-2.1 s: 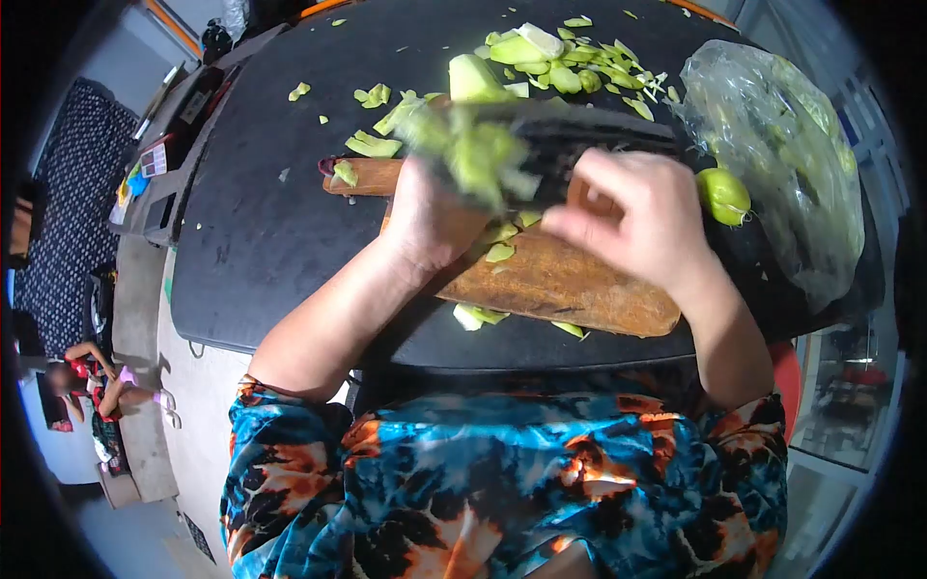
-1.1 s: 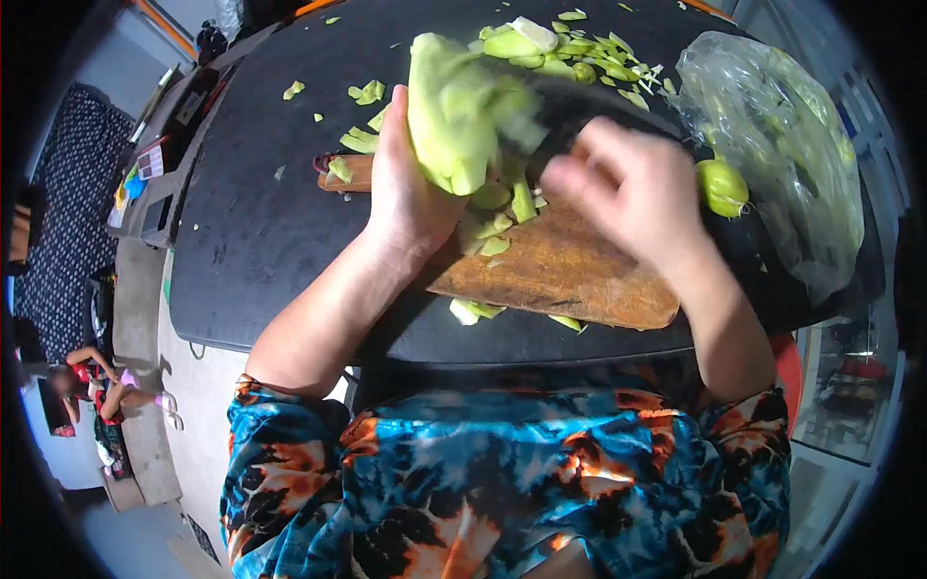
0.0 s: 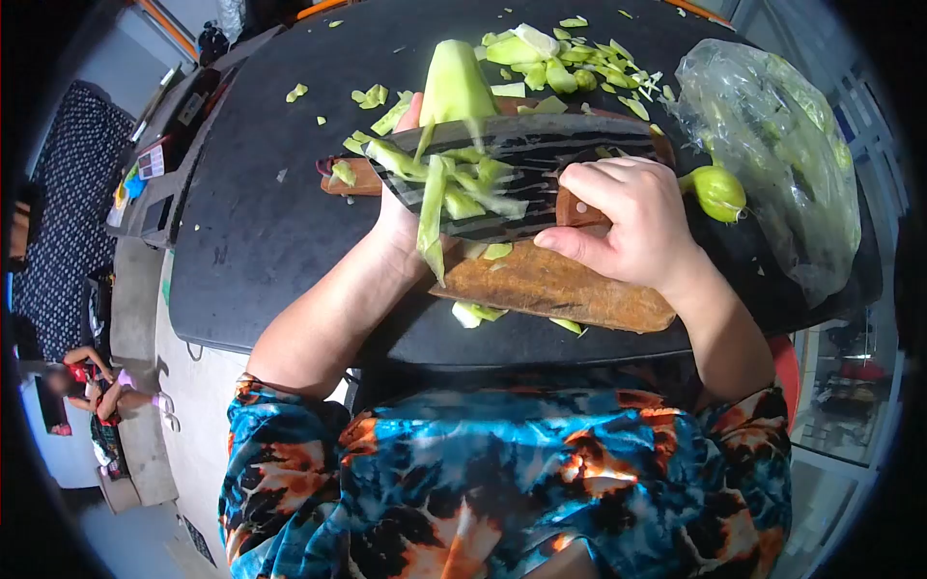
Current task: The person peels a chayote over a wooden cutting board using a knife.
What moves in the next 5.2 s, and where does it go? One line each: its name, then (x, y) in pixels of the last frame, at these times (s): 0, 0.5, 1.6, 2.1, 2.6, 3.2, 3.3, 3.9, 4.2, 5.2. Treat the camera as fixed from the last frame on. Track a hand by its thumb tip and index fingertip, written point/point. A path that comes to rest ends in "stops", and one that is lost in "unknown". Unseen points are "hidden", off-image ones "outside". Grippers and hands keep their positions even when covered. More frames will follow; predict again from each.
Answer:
black patterned cleaver with wooden handle: (521, 174) (556, 134) (505, 202) (505, 199) (551, 126) (611, 59) (622, 56) (577, 79) (506, 201) (571, 89)
peeled pale green chayote: (458, 98) (458, 125) (456, 107) (459, 104) (451, 74) (507, 148) (494, 146) (456, 124) (456, 110) (473, 134)
left hand: (406, 95)/(495, 107) (408, 110)/(483, 111) (414, 71)/(508, 98) (419, 73)/(510, 97) (407, 88)/(490, 94) (463, 96)/(524, 114) (443, 95)/(525, 115) (406, 79)/(471, 87) (405, 82)/(491, 96) (420, 89)/(485, 96)
right hand: (536, 241)/(586, 210) (573, 205)/(612, 185) (538, 282)/(585, 238) (521, 271)/(570, 231) (564, 207)/(612, 186) (615, 102)/(647, 123) (628, 96)/(659, 121) (591, 145)/(627, 146) (518, 270)/(566, 232) (584, 148)/(620, 147)

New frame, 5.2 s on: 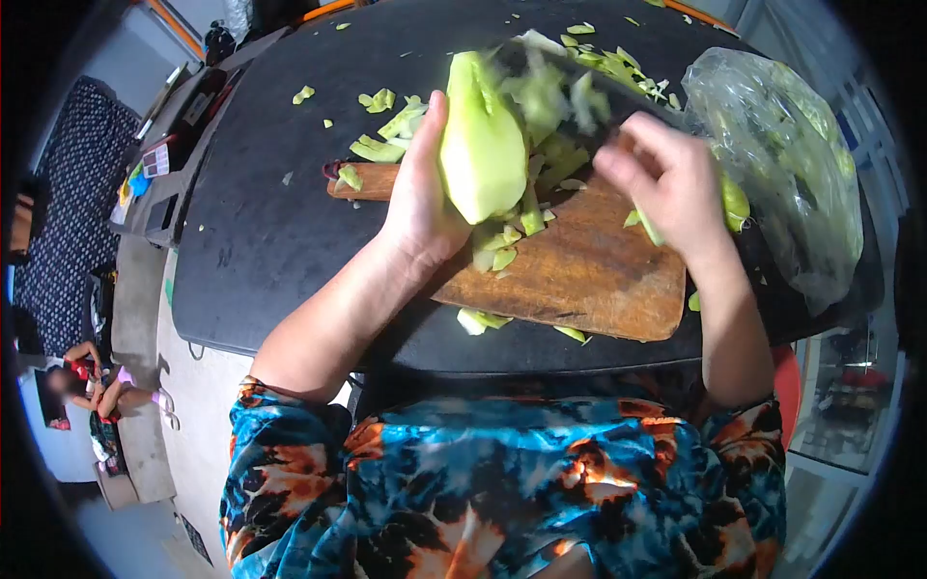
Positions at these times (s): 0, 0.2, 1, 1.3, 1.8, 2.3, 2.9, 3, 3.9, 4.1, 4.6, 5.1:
black patterned cleaver with wooden handle: (579, 98) (517, 199) (598, 68) (509, 226) (609, 72) (521, 191) (537, 173) (529, 184) (509, 227) (501, 242) (594, 69) (516, 189)
peeled pale green chayote: (481, 142) (476, 109) (462, 140) (463, 132) (478, 145) (459, 104) (478, 94) (481, 99) (453, 140) (460, 144) (470, 155) (459, 120)
left hand: (429, 96)/(494, 104) (415, 92)/(502, 97) (406, 101)/(476, 102) (401, 94)/(488, 104) (420, 97)/(495, 103) (414, 80)/(499, 99) (436, 94)/(513, 116) (436, 89)/(516, 110) (399, 103)/(486, 106) (405, 106)/(493, 114) (412, 103)/(485, 108) (415, 104)/(490, 115)
right hand: (592, 158)/(626, 157) (530, 268)/(576, 236) (617, 133)/(640, 142) (540, 301)/(578, 251) (616, 125)/(650, 141) (533, 262)/(584, 234) (558, 247)/(611, 220) (554, 260)/(608, 228) (537, 304)/(581, 252) (528, 318)/(568, 267) (609, 144)/(645, 153) (531, 262)/(580, 229)

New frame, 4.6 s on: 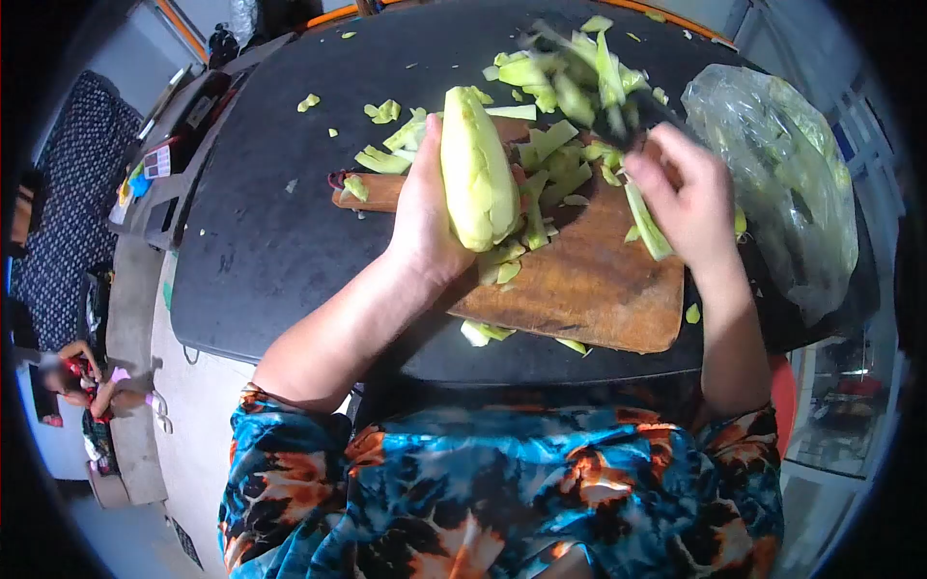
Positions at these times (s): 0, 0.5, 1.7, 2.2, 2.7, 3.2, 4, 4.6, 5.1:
black patterned cleaver with wooden handle: (601, 90) (523, 206) (555, 169) (667, 71) (613, 93) (624, 84) (542, 189) (680, 56) (619, 69)
peeled pale green chayote: (478, 171) (463, 134) (490, 200) (501, 170) (511, 174) (488, 151) (510, 102) (506, 145) (499, 128)
left hand: (423, 117)/(493, 124) (425, 118)/(498, 131) (459, 129)/(510, 133) (499, 135)/(522, 128) (522, 216)/(526, 137) (489, 185)/(485, 119) (490, 180)/(501, 155) (527, 168)/(515, 135) (475, 155)/(468, 85)
right hand: (614, 163)/(647, 172) (537, 277)/(583, 245) (584, 237)/(624, 219) (669, 105)/(685, 128) (632, 147)/(648, 160) (645, 145)/(658, 160) (546, 262)/(592, 236) (686, 100)/(699, 120) (640, 135)/(662, 146)

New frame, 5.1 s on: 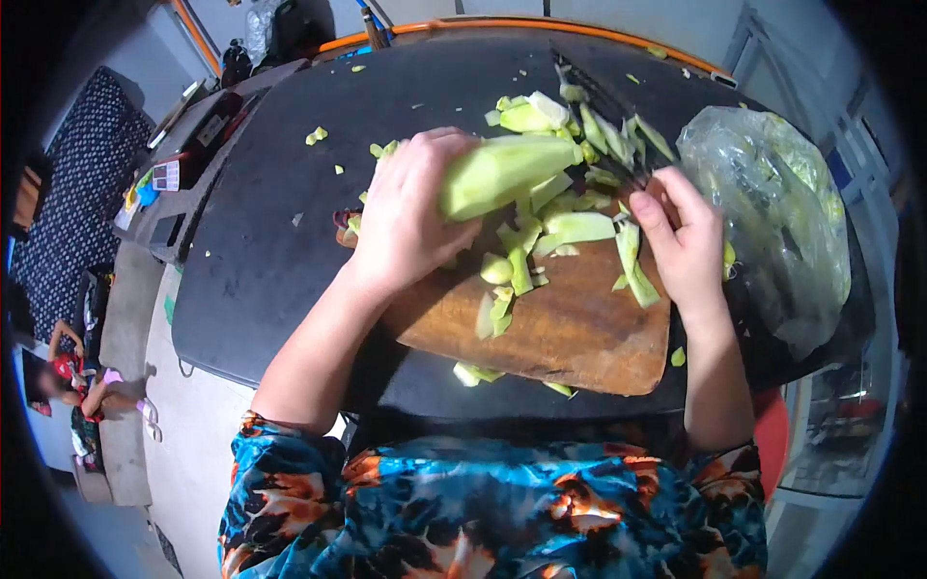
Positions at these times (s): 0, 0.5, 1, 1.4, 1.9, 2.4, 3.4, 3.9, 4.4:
black patterned cleaver with wooden handle: (611, 127) (518, 242) (663, 107) (569, 171) (587, 137) (617, 126) hidden (546, 338) (562, 189)
peeled pale green chayote: (500, 171) (493, 162) (488, 163) (491, 187) (459, 186) (509, 227) (449, 225) (484, 234) (401, 147)
left hand: (472, 209)/(467, 144) (493, 215)/(468, 160) (496, 208)/(461, 158) (516, 230)/(483, 153) (465, 182)/(471, 153) (510, 274)/(525, 187) unknown
right hand: (628, 193)/(650, 201) (521, 313)/(562, 282) (663, 160)/(669, 166) (580, 236)/(600, 229) (611, 212)/(614, 213) (635, 191)/(626, 201) unknown

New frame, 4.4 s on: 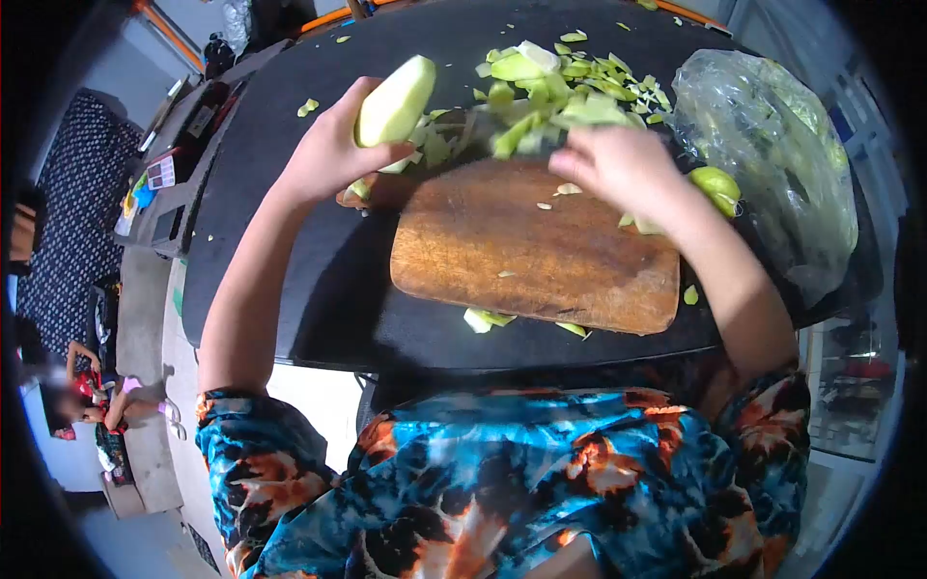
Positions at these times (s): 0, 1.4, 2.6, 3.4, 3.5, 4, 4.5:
black patterned cleaver with wooden handle: (558, 127) (609, 133) (604, 189) (560, 171) (551, 161) (550, 164) (546, 184)
peeled pale green chayote: (394, 109) (454, 158) (546, 212) (563, 213) (568, 218) (572, 227) (558, 225)
left hand: (410, 152)/(393, 96) (445, 186)/(426, 143) (539, 270)/(545, 198) (552, 260)/(539, 193) (549, 260)/(536, 194) (548, 262)/(534, 199) (550, 258)/(531, 200)
right hand: (560, 172)/(590, 166) (658, 166)/(655, 130) (657, 198)/(648, 167) (577, 142)/(582, 111) (572, 142)/(577, 117) (563, 142)/(582, 144) (544, 158)/(571, 175)

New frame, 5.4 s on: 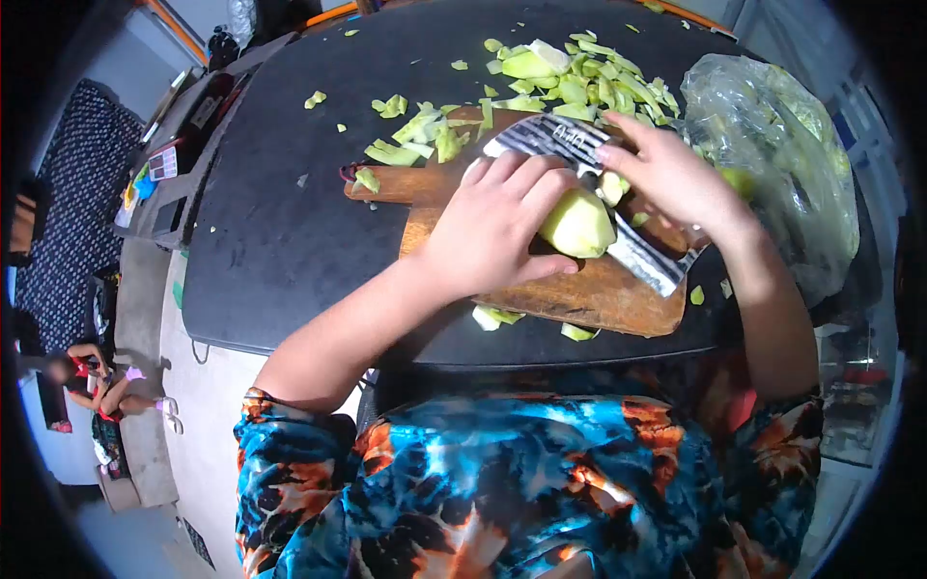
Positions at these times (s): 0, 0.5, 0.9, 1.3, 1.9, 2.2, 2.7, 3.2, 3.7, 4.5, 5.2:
black patterned cleaver with wooden handle: (594, 185) (669, 92) (557, 129) (682, 85) (528, 138) (616, 47) (527, 132) (590, 48) (515, 141) (505, 143) (591, 24)
peeled pale green chayote: (568, 220) (558, 178) (467, 130) (462, 136) (452, 72) (482, 141) (462, 128) (466, 115) (470, 81) (460, 76) (462, 98)
cut chayote half: (614, 187) (605, 177) (579, 184) (570, 167) stops
left hand: (566, 263)/(574, 182) (569, 199)/(548, 147) (409, 70)/(488, 78) (408, 75)/(484, 90) (424, 93)/(459, 89) (497, 109)/(503, 109) (468, 105)/(481, 95) (493, 106)/(469, 84) (498, 121)/(462, 81) (482, 110)/(441, 72) (480, 118)/(441, 73)
right hand: (605, 152)/(615, 130) (721, 73)/(709, 95) (603, 110)/(590, 55) (674, 127)/(682, 64) (535, 205)/(511, 133) (618, 86)/(619, 44) (541, 190)/(524, 125) (608, 90)/(612, 54) (518, 217)/(499, 150) (521, 217)/(507, 140) (622, 96)/(626, 44)

